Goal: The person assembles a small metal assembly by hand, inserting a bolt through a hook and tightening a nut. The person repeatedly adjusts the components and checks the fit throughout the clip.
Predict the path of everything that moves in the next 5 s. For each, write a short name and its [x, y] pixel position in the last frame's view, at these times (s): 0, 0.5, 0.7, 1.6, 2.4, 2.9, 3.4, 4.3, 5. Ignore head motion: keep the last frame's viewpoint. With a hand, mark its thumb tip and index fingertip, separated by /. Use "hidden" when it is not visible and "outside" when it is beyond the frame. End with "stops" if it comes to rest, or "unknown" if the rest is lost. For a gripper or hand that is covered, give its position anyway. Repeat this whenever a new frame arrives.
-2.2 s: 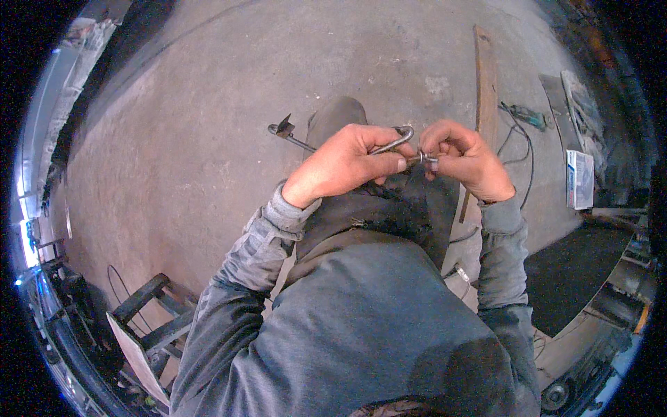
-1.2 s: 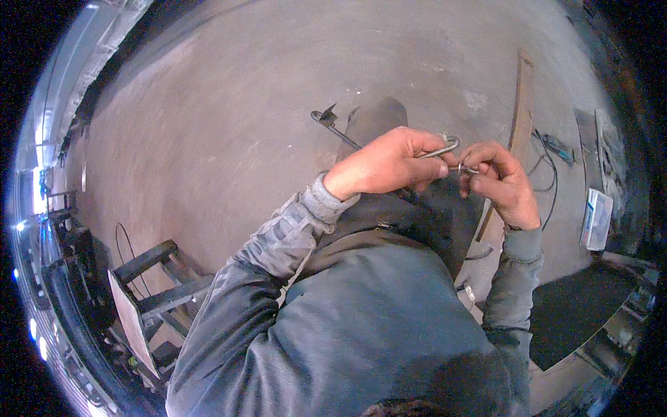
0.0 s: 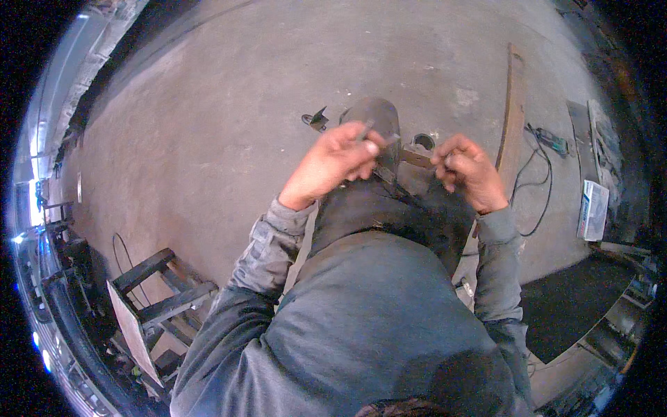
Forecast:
metal hook bolt: [365, 139] [296, 148] [306, 146] [308, 124] [287, 128] [283, 119] [291, 120] [306, 112] [320, 111]
black metal rod bracket: [377, 173] [357, 156] [359, 153] [380, 138] [369, 146] [364, 150] [364, 154] [390, 164] [398, 163]
silver wing nut: [448, 162] hidden hidden hidden hidden hidden hidden [436, 150] [437, 142]
left hand: [376, 145]/[380, 145] [294, 128]/[304, 127] [305, 123]/[318, 122] [313, 99]/[329, 89] [305, 129]/[308, 122] [299, 124]/[306, 114] [301, 119]/[313, 116] [323, 118]/[330, 113] [344, 120]/[348, 116]
right hand: [447, 153]/[441, 156] [404, 192]/[406, 198] [403, 195]/[407, 189] [428, 185]/[434, 173] [420, 191]/[422, 180] [418, 194]/[420, 183] [416, 194]/[416, 182] [441, 147]/[431, 136] [446, 136]/[432, 125]

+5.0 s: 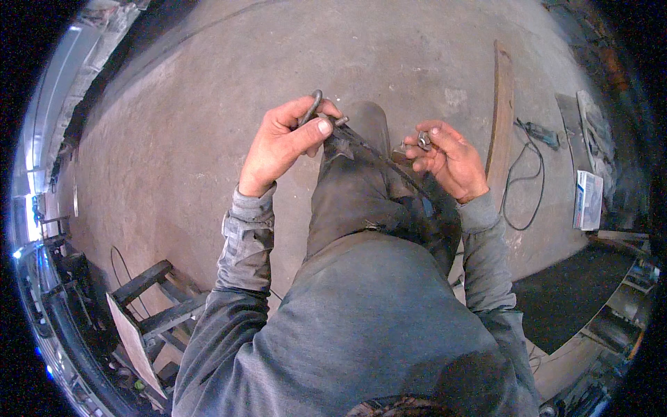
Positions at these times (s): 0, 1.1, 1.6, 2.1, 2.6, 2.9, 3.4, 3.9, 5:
metal hook bolt: [308, 115] [316, 109] [316, 111] [315, 109] [318, 104] [323, 104] [325, 105] [331, 103] [341, 98]
black metal rod bracket: [386, 161] [391, 157] [383, 153] [385, 155] [395, 157] [397, 156] [393, 151] [391, 151] [397, 148]
silver wing nut: [424, 140] hidden hidden [419, 130] [425, 127] [397, 104] [368, 108] [375, 104] [387, 100]
small metal washer: hidden [371, 111] [349, 118] [346, 115] [346, 114] [353, 112] [358, 113] [363, 109] [374, 105]
left hand: [331, 122]/[336, 118] [341, 121]/[346, 115] [340, 117]/[343, 108] [341, 113]/[345, 114] [341, 110]/[344, 111] [350, 110]/[352, 107] [351, 113]/[354, 113] [357, 112]/[359, 108] [367, 110]/[369, 106]
right hand: [432, 133]/[418, 124] [381, 108]/[377, 105] [358, 121]/[356, 110] [424, 119]/[417, 105] [438, 125]/[427, 115] [408, 104]/[403, 96] [372, 114]/[368, 96] [384, 108]/[377, 97] [398, 104]/[388, 89]

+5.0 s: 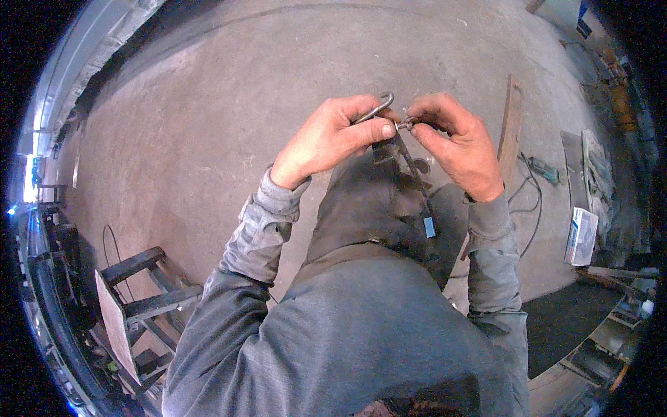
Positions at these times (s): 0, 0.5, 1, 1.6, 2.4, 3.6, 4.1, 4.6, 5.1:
metal hook bolt: [368, 115] [373, 115] [377, 117] [375, 119] [378, 115] [400, 113] [413, 107] [414, 110] [418, 111]
black metal rod bracket: [413, 169] [417, 171] [419, 174] [418, 174] [420, 172] [436, 173] [442, 173] stops
silver wing nut: [411, 123] [417, 127] [420, 135] [418, 136] [420, 128] [439, 131] [453, 128] [455, 128] [461, 127]
small metal washer: [397, 126] [403, 130] [405, 134] [404, 135] [406, 131] [425, 133] [439, 127] [443, 127] [448, 128]
left hand: [391, 129]/[392, 126] [399, 132]/[400, 126] [402, 137]/[403, 131] [402, 138]/[403, 132] [404, 134]/[404, 129] [424, 137]/[423, 130] [434, 129]/[439, 123] [430, 129]/[435, 118] [431, 126]/[436, 115]
right hand: [420, 128]/[413, 113] [424, 139]/[415, 114] [431, 145]/[421, 123] [430, 143]/[420, 127] [430, 137]/[421, 125] [443, 134]/[441, 130] [456, 135]/[452, 123] [460, 129]/[456, 121] [463, 135]/[465, 123]

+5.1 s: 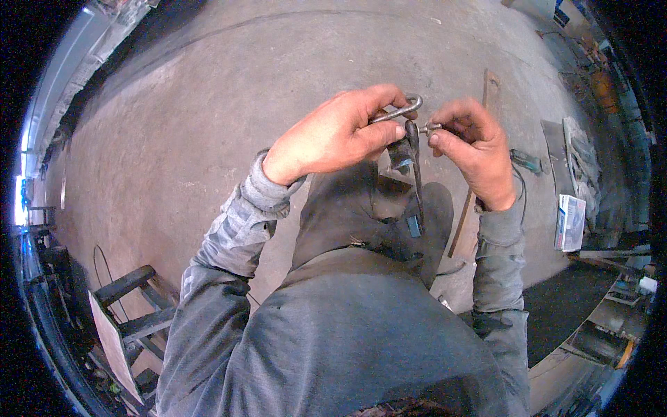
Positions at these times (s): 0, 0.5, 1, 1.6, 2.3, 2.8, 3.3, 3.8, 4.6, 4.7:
metal hook bolt: [388, 116] [394, 114] [402, 118] [404, 114] [410, 125] [402, 121] [403, 120] [405, 122] stops
black metal rod bracket: [418, 175] [418, 175] [422, 178] [426, 175] [435, 181] stops
silver wing nut: [431, 128] [434, 126] [442, 128] [450, 127] [464, 139] [460, 138] [462, 138] [462, 135] [467, 137] [469, 138]
small metal washer: [419, 130] [420, 125] [427, 127] [435, 130] [451, 138] [448, 136] [447, 136] [448, 138] stops
left hand: [401, 130]/[406, 118] [404, 128]/[404, 112] [413, 134]/[413, 118] [416, 132]/[406, 118] [422, 143]/[418, 137] [416, 139]/[412, 141] [418, 139]/[414, 141] [419, 142]/[417, 143] stops
right hand: [434, 136]/[436, 124] [438, 136]/[440, 125] [443, 129]/[443, 119] [449, 137]/[444, 120] [470, 147]/[464, 131] [468, 142]/[458, 130] [461, 147]/[458, 128] [463, 146]/[459, 131] [469, 153]/[464, 119] [472, 155]/[466, 122]

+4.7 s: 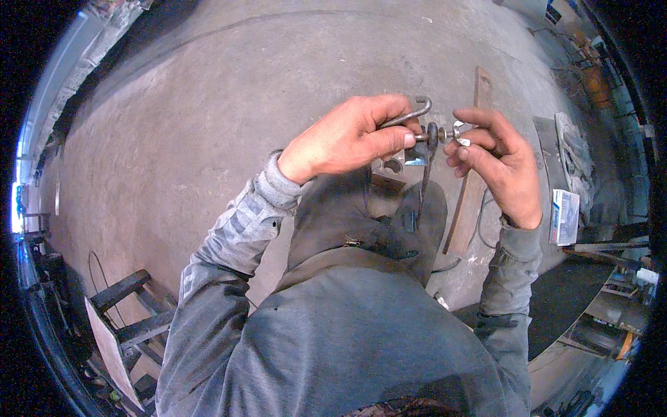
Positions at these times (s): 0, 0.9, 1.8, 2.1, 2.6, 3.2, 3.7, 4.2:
metal hook bolt: [399, 120] [399, 129] [395, 125] [399, 125] [405, 125] [404, 126] [407, 128] [412, 127]
left hand: [413, 139]/[411, 139] [413, 149]/[415, 145] [413, 137]/[417, 138] [416, 141]/[419, 138] [421, 144]/[425, 134] [419, 145]/[421, 144] [424, 147]/[425, 144] [428, 147]/[429, 145]
right hand: [463, 149]/[456, 117] [455, 146]/[454, 124] [457, 144]/[453, 126] [459, 138]/[453, 122] [461, 129]/[456, 122] [471, 154]/[458, 133] [467, 147]/[459, 129] [464, 148]/[460, 127]

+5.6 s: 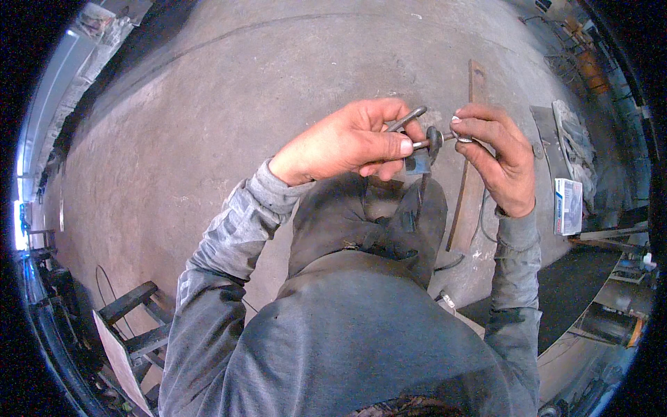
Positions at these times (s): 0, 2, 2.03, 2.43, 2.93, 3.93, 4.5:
metal hook bolt: [398, 126] [389, 123] [388, 122] [392, 128] [379, 118] [359, 124] [351, 124]
black metal rod bracket: [424, 179] [420, 175] [420, 174] [422, 180] [415, 173] [403, 175] [399, 174]
silver wing nut: [460, 132] [448, 128] [446, 126] [453, 139] [437, 124] [416, 133] [408, 132]
small metal washer: [442, 139] [430, 132] [429, 131] [432, 142] [420, 128] [398, 138] [389, 137]
left hand: [417, 145]/[419, 144] [407, 144]/[410, 138] [407, 144]/[409, 137] [409, 148]/[410, 147] [397, 133]/[403, 133] [376, 138]/[382, 138] [367, 137]/[373, 136]
right hand: [462, 148]/[458, 124] [474, 160]/[457, 147] [474, 163]/[459, 147] [455, 133]/[444, 134] [462, 146]/[455, 112] [443, 136]/[433, 101] [448, 141]/[433, 96]

